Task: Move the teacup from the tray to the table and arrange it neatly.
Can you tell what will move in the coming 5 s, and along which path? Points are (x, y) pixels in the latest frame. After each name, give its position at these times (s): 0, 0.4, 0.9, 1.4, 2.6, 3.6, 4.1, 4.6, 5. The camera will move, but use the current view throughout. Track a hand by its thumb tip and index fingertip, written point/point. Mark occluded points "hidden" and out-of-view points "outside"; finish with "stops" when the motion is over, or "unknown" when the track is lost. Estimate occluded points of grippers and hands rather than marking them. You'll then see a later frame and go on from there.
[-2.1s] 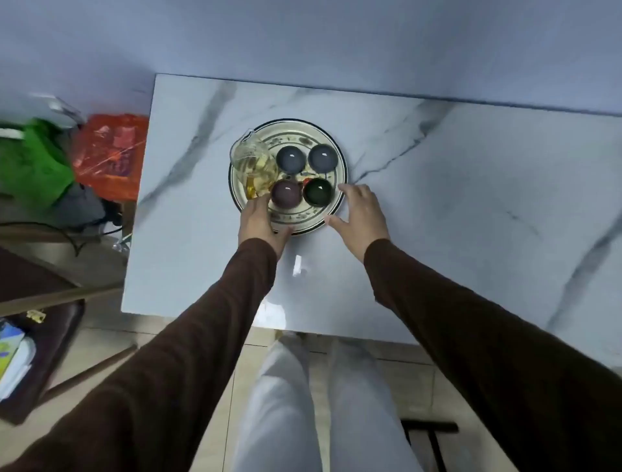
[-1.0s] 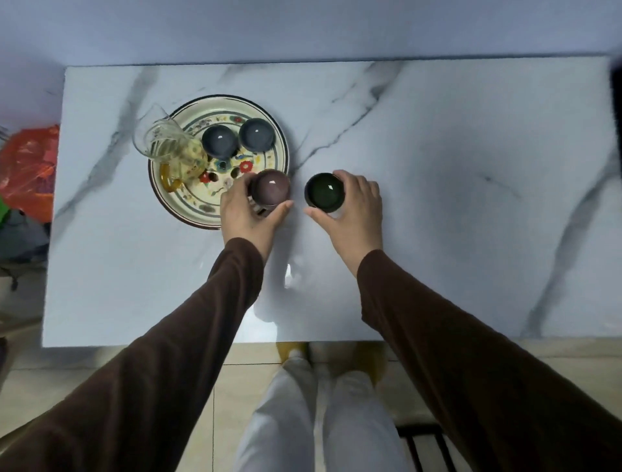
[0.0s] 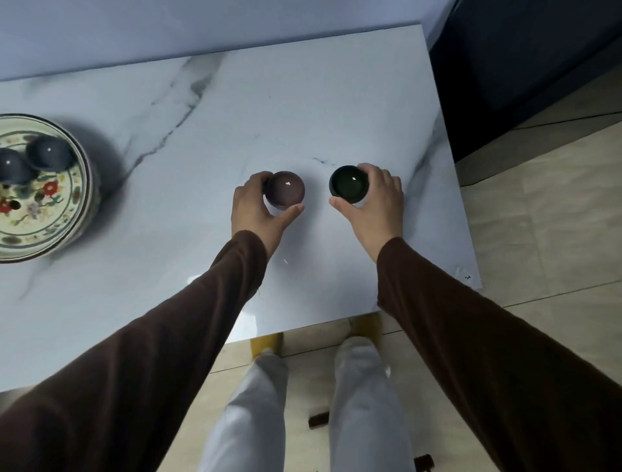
purple-brown teacup: (284, 190) (335, 169) (337, 161) stops
dark green teacup: (349, 184) (390, 156) (383, 148) stops
blue-gray teacup: (12, 167) (12, 167) (12, 167) (12, 167) (12, 167) (8, 166) (13, 170) (50, 190) (165, 239)
blue-gray teacup: (51, 154) (51, 154) (51, 154) (51, 154) (51, 154) (52, 145) (62, 138) (84, 191) (215, 255)
left hand: (302, 206)/(276, 178) (353, 182)/(326, 158) (348, 175)/(331, 149) (333, 182)/(307, 149) (36, 196)/(4, 196) (23, 154)/(3, 186) (30, 161)/(2, 190) (65, 202)/(29, 189) (179, 256)/(149, 233)
right hand: (331, 197)/(358, 170) (378, 171)/(396, 141) (374, 161)/(388, 133) (373, 163)/(382, 132) (65, 186)/(78, 152) (45, 166)/(57, 128) (56, 158)/(79, 122) (84, 208)/(111, 168) (208, 261)/(237, 225)

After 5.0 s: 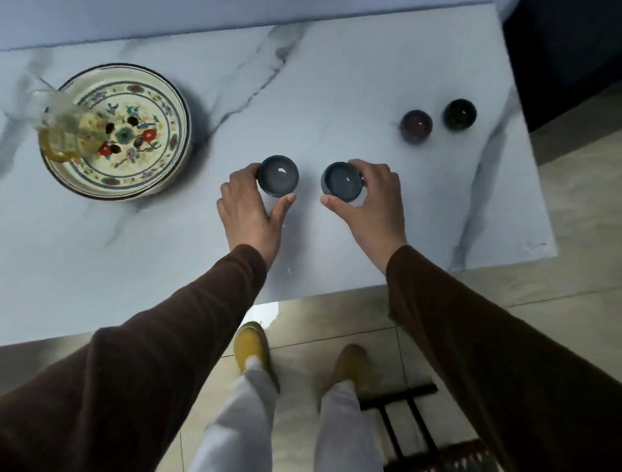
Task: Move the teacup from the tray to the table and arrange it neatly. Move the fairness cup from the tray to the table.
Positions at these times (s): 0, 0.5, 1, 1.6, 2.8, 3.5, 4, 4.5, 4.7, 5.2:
blue-gray teacup: (278, 176) (395, 179) (427, 174) stops
blue-gray teacup: (342, 182) (452, 181) (471, 168) (468, 163) stops
glass fairness cup with yellow handle: (68, 126) (68, 126) (68, 126) (68, 126) (68, 126) (68, 126) (65, 112) (84, 115) (120, 129) (316, 218)
left hand: (291, 192)/(261, 170) (401, 195)/(377, 171) (432, 189)/(411, 166) (438, 187)/(417, 163) (166, 264)/(149, 243) (39, 198)/(27, 179) (30, 169)/(23, 148) (46, 168)/(40, 145) (78, 171)/(71, 145) (268, 247)/(264, 215)
right hand: (322, 196)/(349, 164) (440, 191)/(464, 165) (463, 179)/(482, 155) (463, 177)/(479, 151) (214, 241)/(214, 217) (59, 168)/(73, 157) (37, 138)/(45, 143) (76, 140)/(59, 143) (118, 154)/(102, 166) (332, 254)/(320, 266)

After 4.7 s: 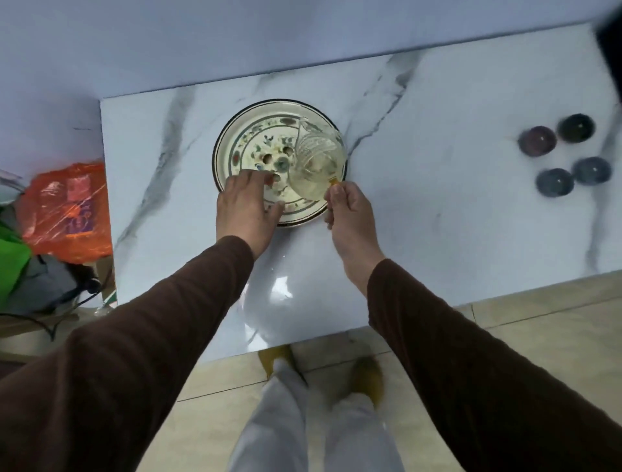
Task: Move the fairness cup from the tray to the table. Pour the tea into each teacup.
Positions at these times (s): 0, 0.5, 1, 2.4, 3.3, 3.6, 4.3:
glass fairness cup with yellow handle: (317, 163) (520, 239) (594, 206) outside (618, 119) stops
left hand: (279, 203)/(268, 179) (458, 264)/(448, 235) (526, 232)/(515, 207) (557, 155)/(536, 124) (553, 157)/(534, 130) (556, 158)/(535, 132) (551, 155)/(534, 127)
right hand: (336, 187)/(325, 199) (554, 269)/(535, 280) outside/(607, 247) outside outside outside outside

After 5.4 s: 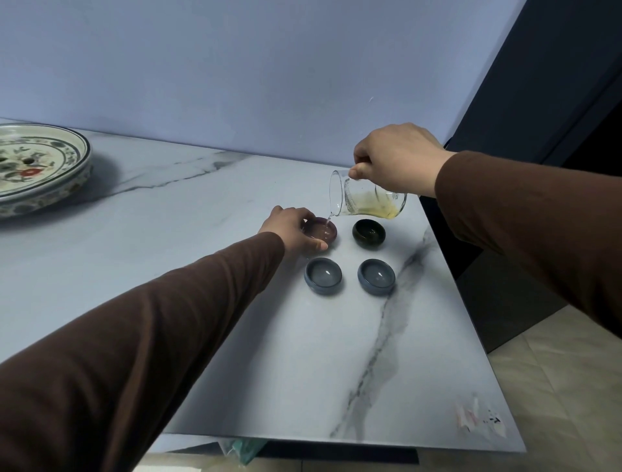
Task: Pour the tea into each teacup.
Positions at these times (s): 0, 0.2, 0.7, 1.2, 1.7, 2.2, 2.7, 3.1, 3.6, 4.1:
glass fairness cup with yellow handle: (367, 196) (365, 196) (372, 212) (380, 241) (377, 252) (370, 245) (373, 239) (374, 237) (387, 248) (421, 217)
left hand: (326, 245)/(315, 218) (325, 245)/(315, 217) (327, 245)/(307, 208) (329, 280)/(318, 246) (329, 287)/(319, 256) (330, 288)/(320, 255) (330, 288)/(319, 255) (331, 287)/(318, 256) (330, 288)/(320, 255) (358, 241)/(346, 209)
right hand: (348, 164)/(367, 169) (345, 165)/(364, 169) (379, 176)/(386, 194) (381, 205)/(391, 218) (363, 221)/(383, 228) (349, 215)/(366, 217) (352, 206)/(368, 205) (352, 205)/(370, 205) (386, 214)/(395, 225) (430, 181)/(436, 198)

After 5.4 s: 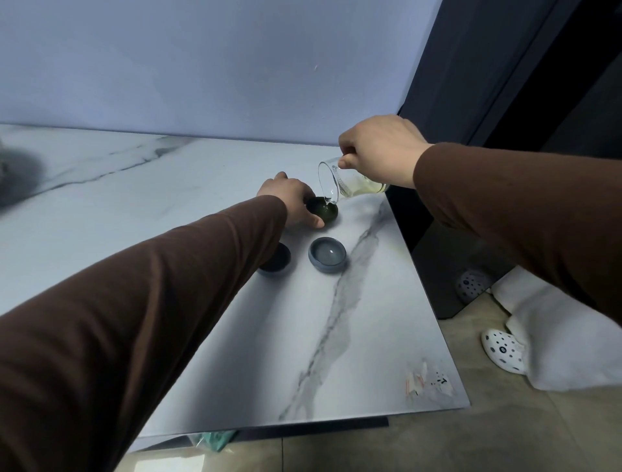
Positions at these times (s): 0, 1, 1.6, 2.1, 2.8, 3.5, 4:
glass fairness cup with yellow handle: (352, 180) (352, 175) (374, 198) (368, 226) (350, 225) (346, 221) (344, 220)
left hand: (326, 221)/(315, 198) (326, 222)/(315, 200) (318, 215)/(311, 186) (331, 270)/(316, 233) (329, 270)/(316, 242) stops
right hand: (340, 153)/(352, 154) (341, 149)/(354, 150) (377, 164)/(384, 179) (368, 198)/(384, 206) (347, 204)/(364, 205) (343, 206)/(357, 203) (356, 205)/(358, 210)

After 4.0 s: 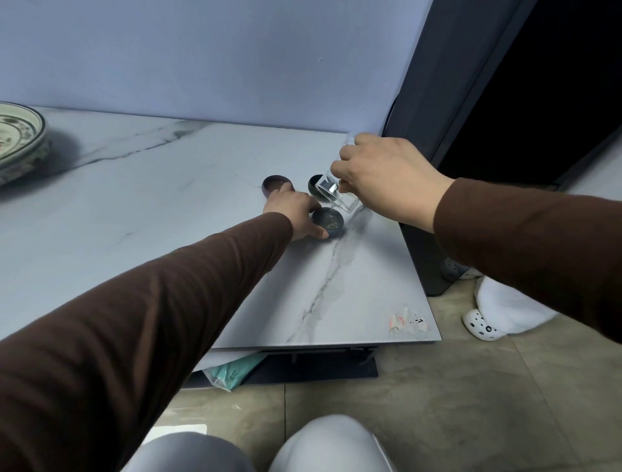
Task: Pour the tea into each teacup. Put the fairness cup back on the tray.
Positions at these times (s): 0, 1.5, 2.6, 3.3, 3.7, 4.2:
glass fairness cup with yellow handle: (341, 185) (356, 176) (198, 137) outside outside outside
left hand: (329, 233)/(317, 213) (321, 219)/(314, 189) (168, 183)/(167, 176) outside outside outside
right hand: (351, 172)/(353, 177) (377, 144)/(379, 168) (226, 122)/(228, 138) outside outside outside

